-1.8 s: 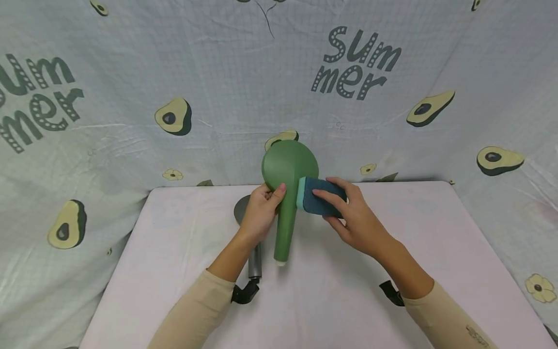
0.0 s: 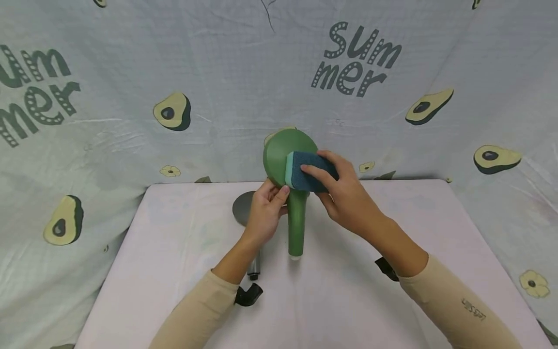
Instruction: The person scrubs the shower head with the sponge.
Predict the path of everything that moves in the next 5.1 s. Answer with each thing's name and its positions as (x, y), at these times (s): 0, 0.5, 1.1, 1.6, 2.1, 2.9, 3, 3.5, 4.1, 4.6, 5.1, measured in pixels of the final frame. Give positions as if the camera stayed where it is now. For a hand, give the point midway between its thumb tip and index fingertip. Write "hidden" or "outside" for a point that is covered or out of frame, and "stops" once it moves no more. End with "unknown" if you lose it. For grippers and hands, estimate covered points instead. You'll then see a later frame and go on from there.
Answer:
green shower head: (292, 179) (284, 173) (281, 171) (279, 167) (275, 169) (283, 173) (285, 173) (286, 172) (280, 169) (272, 168) (270, 170)
blue and teal sponge: (310, 172) (300, 227) (308, 190) (310, 211) (302, 201) (302, 207) (298, 226) (301, 207) (293, 238) (305, 210) (314, 216)
left hand: (285, 181) (272, 171) (271, 169) (268, 164) (265, 167) (274, 170) (276, 170) (278, 172) (270, 169) (259, 164) (255, 163)
right hand: (304, 182) (297, 231) (306, 195) (308, 212) (299, 208) (297, 217) (297, 233) (298, 217) (293, 242) (302, 217) (310, 225)

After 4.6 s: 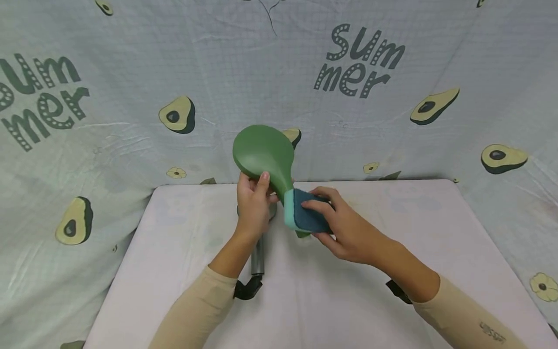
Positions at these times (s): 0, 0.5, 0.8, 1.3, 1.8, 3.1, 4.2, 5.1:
green shower head: (275, 170) (273, 172) (274, 172) (267, 167) (274, 169) (274, 176) (315, 213) (318, 222)
blue and teal sponge: (307, 211) (316, 218) (304, 239) (326, 222) (303, 238) (347, 220) (357, 213) (352, 221)
left hand: (262, 166) (258, 165) (259, 166) (255, 161) (259, 163) (262, 174) (303, 207) (295, 211)
right hand: (304, 219) (313, 226) (301, 248) (321, 229) (302, 245) (344, 229) (353, 222) (344, 229)

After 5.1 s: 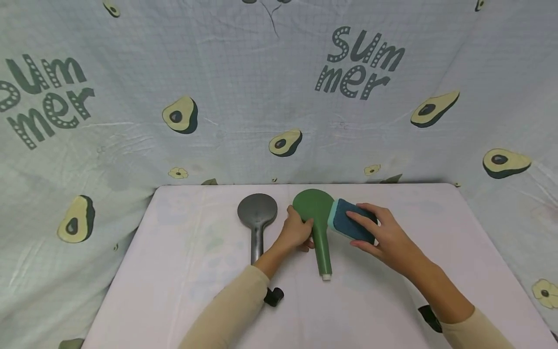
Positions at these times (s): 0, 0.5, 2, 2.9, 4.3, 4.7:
gray shower head: (257, 227) (257, 227) (254, 227) (266, 206) (301, 193) (301, 183)
blue and teal sponge: (352, 221) (345, 225) (340, 234) (345, 217) (322, 152) (301, 192)
left hand: (296, 212) (283, 217) (252, 238) (266, 218) (299, 211) (294, 208)
right hand: (344, 229) (337, 234) (333, 243) (337, 224) (312, 162) (293, 201)

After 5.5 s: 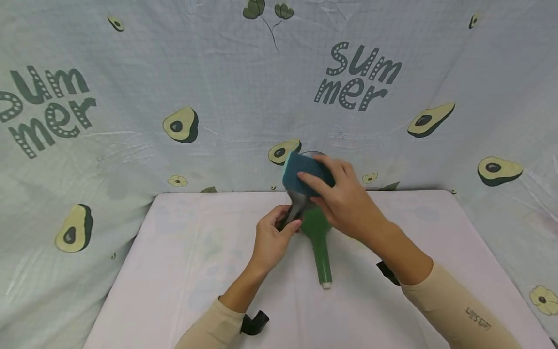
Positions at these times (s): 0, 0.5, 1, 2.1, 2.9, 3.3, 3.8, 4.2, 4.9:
gray shower head: (298, 201) (298, 199) (299, 186) (283, 194) (287, 191) (289, 202) (293, 206) (297, 210) (296, 204)
blue and teal sponge: (308, 176) (311, 172) (299, 199) (309, 186) (300, 208) (324, 160) (301, 195) (303, 187) (294, 211)
left hand: (298, 215) (299, 215) (294, 211) (285, 211) (282, 212) (287, 216) (290, 217) (298, 220) (296, 222)
right hand: (302, 187) (304, 183) (295, 208) (303, 196) (296, 217) (322, 169) (299, 206) (303, 197) (291, 220)

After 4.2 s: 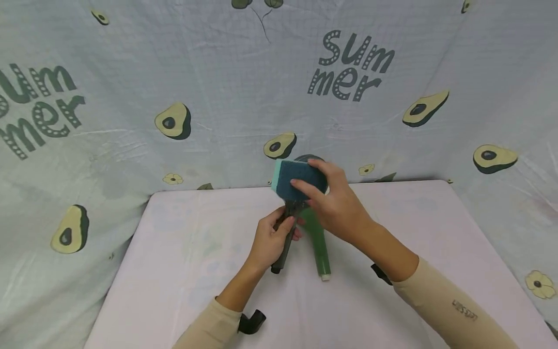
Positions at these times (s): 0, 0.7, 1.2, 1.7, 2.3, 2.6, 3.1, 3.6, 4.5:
gray shower head: (293, 204) (292, 198) (294, 200) (292, 190) (290, 195) (289, 193) (284, 193) (278, 193) (285, 194)
blue and teal sponge: (298, 180) (290, 205) (306, 156) (293, 189) (299, 183) (305, 185) (306, 172) (300, 181) (320, 153)
left hand: (294, 214) (293, 216) (295, 211) (291, 209) (289, 208) (289, 207) (284, 207) stops
right hand: (299, 191) (288, 214) (300, 171) (291, 198) (295, 195) (300, 196) (300, 185) (297, 193) (319, 162)

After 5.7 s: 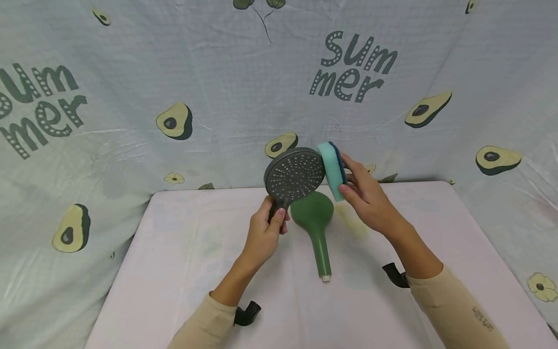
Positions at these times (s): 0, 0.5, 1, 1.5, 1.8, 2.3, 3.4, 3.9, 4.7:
gray shower head: (289, 188) (298, 204) (300, 198) (305, 182) (300, 189) (300, 183) (283, 190) (285, 187) (281, 185)
blue and teal sponge: (333, 171) (313, 182) (333, 164) (298, 199) (304, 185) (296, 200) (328, 195) (313, 203) (304, 208)
left hand: (282, 207) (288, 210) (287, 207) (288, 211) (287, 206) (288, 210) (273, 185) (272, 182) (269, 181)
right hand: (337, 169) (312, 190) (326, 177) (295, 210) (299, 198) (291, 213) (321, 205) (308, 213) (299, 218)

